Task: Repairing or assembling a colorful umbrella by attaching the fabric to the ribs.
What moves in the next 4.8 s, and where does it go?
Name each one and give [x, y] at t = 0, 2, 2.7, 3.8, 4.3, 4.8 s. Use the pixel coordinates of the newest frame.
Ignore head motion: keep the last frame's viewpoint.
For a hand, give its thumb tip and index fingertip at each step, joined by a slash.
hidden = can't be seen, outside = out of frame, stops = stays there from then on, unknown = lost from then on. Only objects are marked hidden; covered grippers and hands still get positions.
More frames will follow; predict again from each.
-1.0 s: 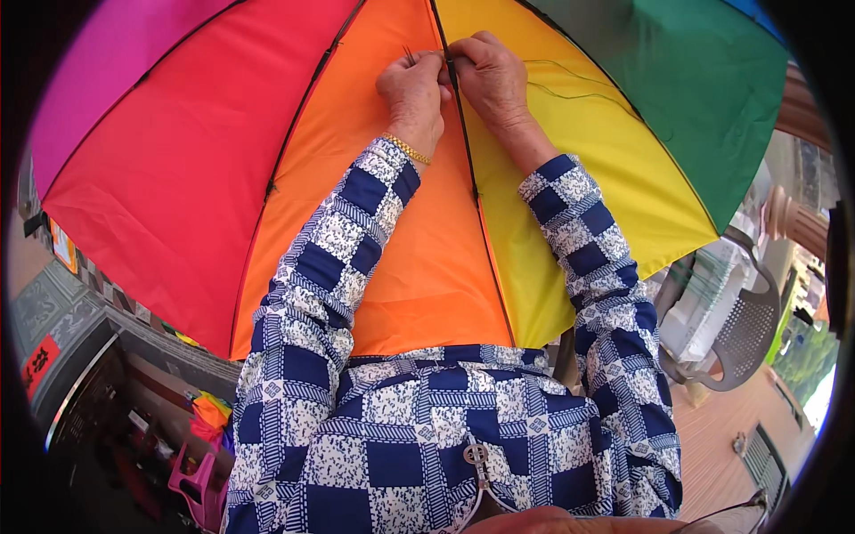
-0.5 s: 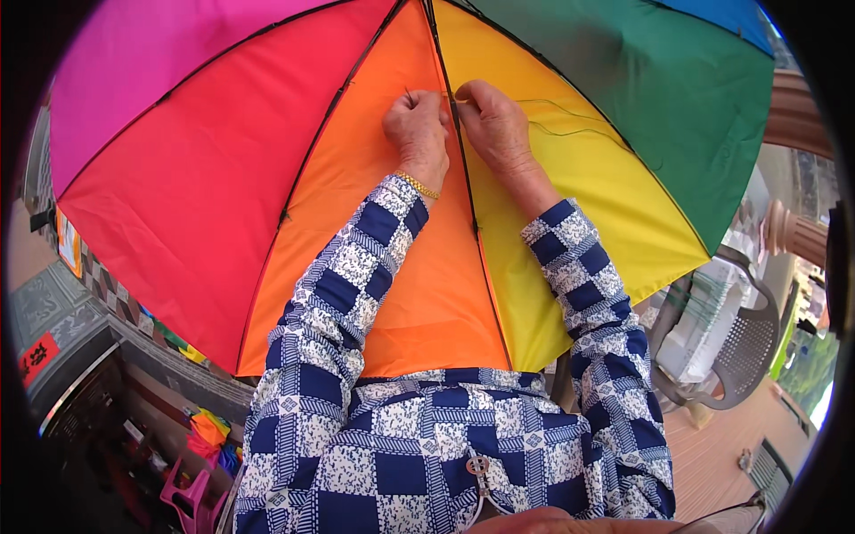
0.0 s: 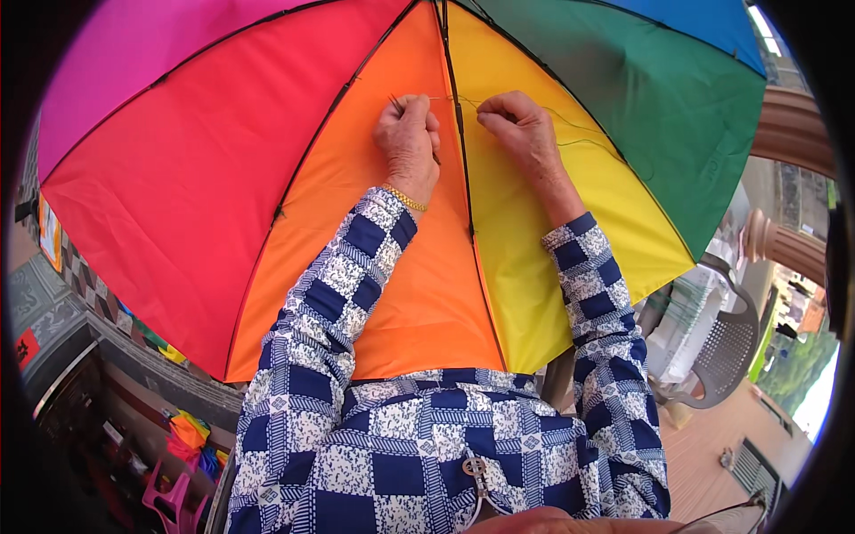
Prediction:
rainbow umbrella: [414, 144] [413, 154] [412, 157] [418, 165] stops
small dark thread snips: [397, 107] [417, 106] [422, 105] hidden [414, 105] [418, 105]
sewing needle with dark green thread: [438, 99] [452, 96] [457, 97] hidden [450, 97] [454, 96]
left hand: [425, 95]/[422, 105] [441, 93]/[441, 105] [449, 97]/[446, 105] unknown

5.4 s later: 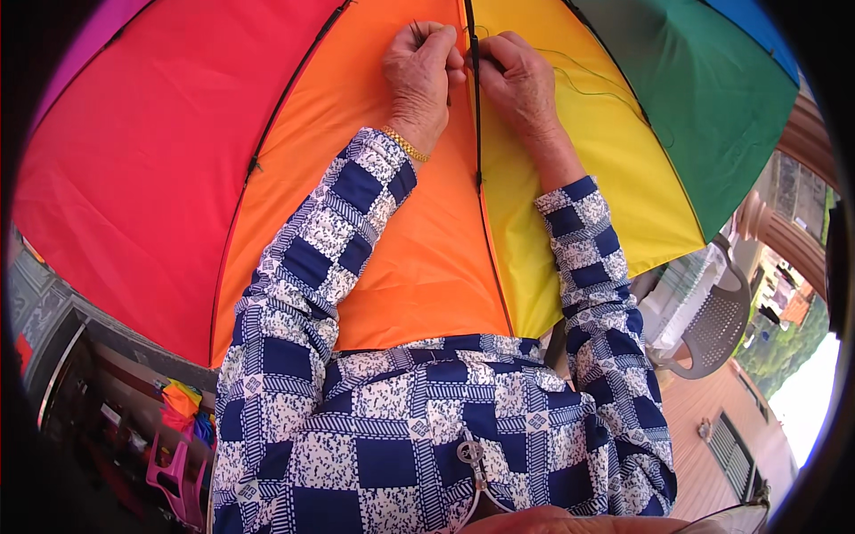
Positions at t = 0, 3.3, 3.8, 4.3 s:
rainbow umbrella: [418, 112] [409, 76] [411, 81] [413, 83]

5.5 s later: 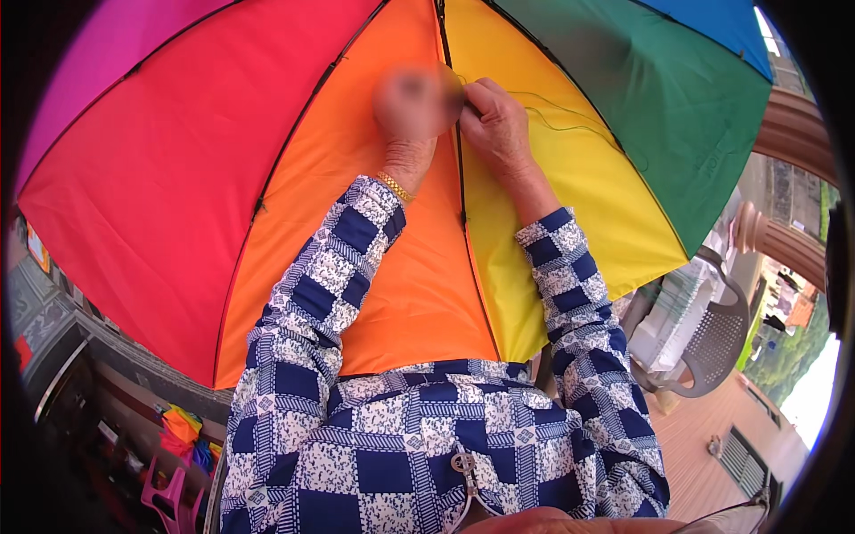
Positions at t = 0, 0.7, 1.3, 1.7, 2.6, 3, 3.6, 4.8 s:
sewing needle with dark green thread: hidden hidden [448, 82] [451, 82] [452, 86] [453, 88] [464, 108] [481, 106]
right hand: [462, 104]/[458, 101] [463, 115]/[460, 109] [457, 107]/[463, 108] [461, 109]/[468, 111] [473, 93]/[474, 90] [465, 83]/[465, 81] [474, 116]/[481, 116] [487, 107]/[493, 110]

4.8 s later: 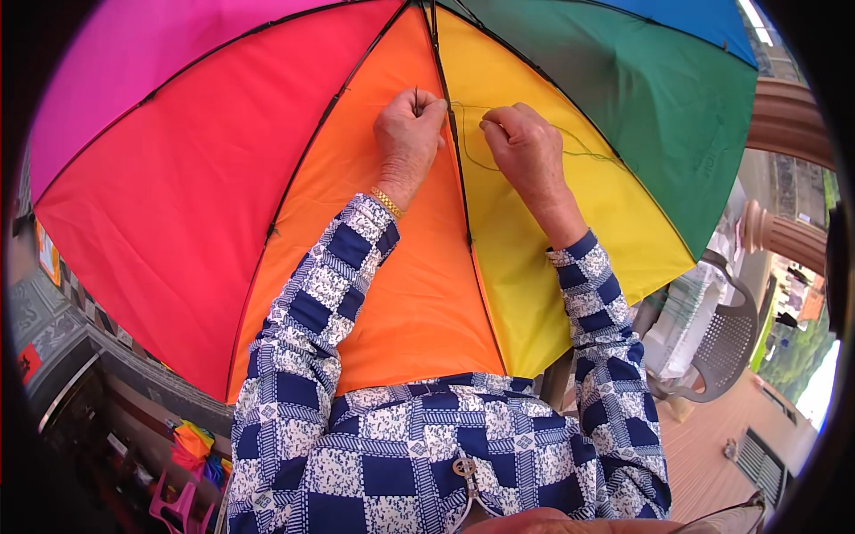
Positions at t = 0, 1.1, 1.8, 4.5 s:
rainbow umbrella: hidden [402, 155] [404, 154] [410, 117]
small dark thread snips: hidden [414, 103] [416, 104] [451, 90]
sewing needle with dark green thread: [482, 124] [462, 157] [463, 156] hidden
right hand: [488, 124]/[493, 127] [467, 159]/[469, 159] [471, 159]/[473, 160] unknown

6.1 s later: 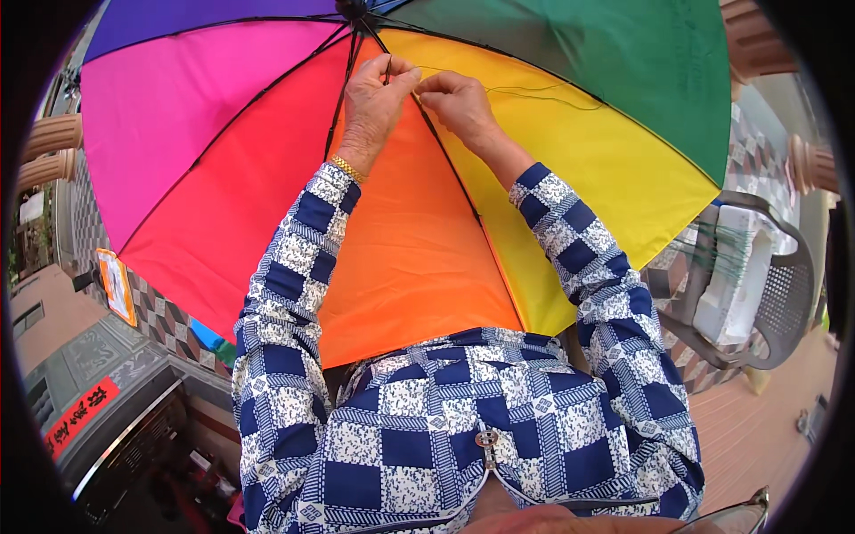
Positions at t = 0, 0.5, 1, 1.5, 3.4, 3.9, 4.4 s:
rainbow umbrella: [398, 113] [385, 127] [373, 133] [385, 134] [383, 133] [388, 131] [400, 133]
small dark thread snips: [387, 72] [375, 107] hidden hidden [400, 119] [394, 108] [388, 98]
sewing needle with dark green thread: [417, 92] [678, 90] hidden hidden hidden hidden hidden
left hand: [413, 70]/[406, 73] [397, 104]/[387, 117] [392, 118]/[378, 123] [412, 114]/[406, 115] [410, 123]/[398, 117] [391, 130]/[390, 126] [396, 101]/[394, 112]
right hand: [422, 96]/[421, 89] [700, 91]/[698, 94] unknown

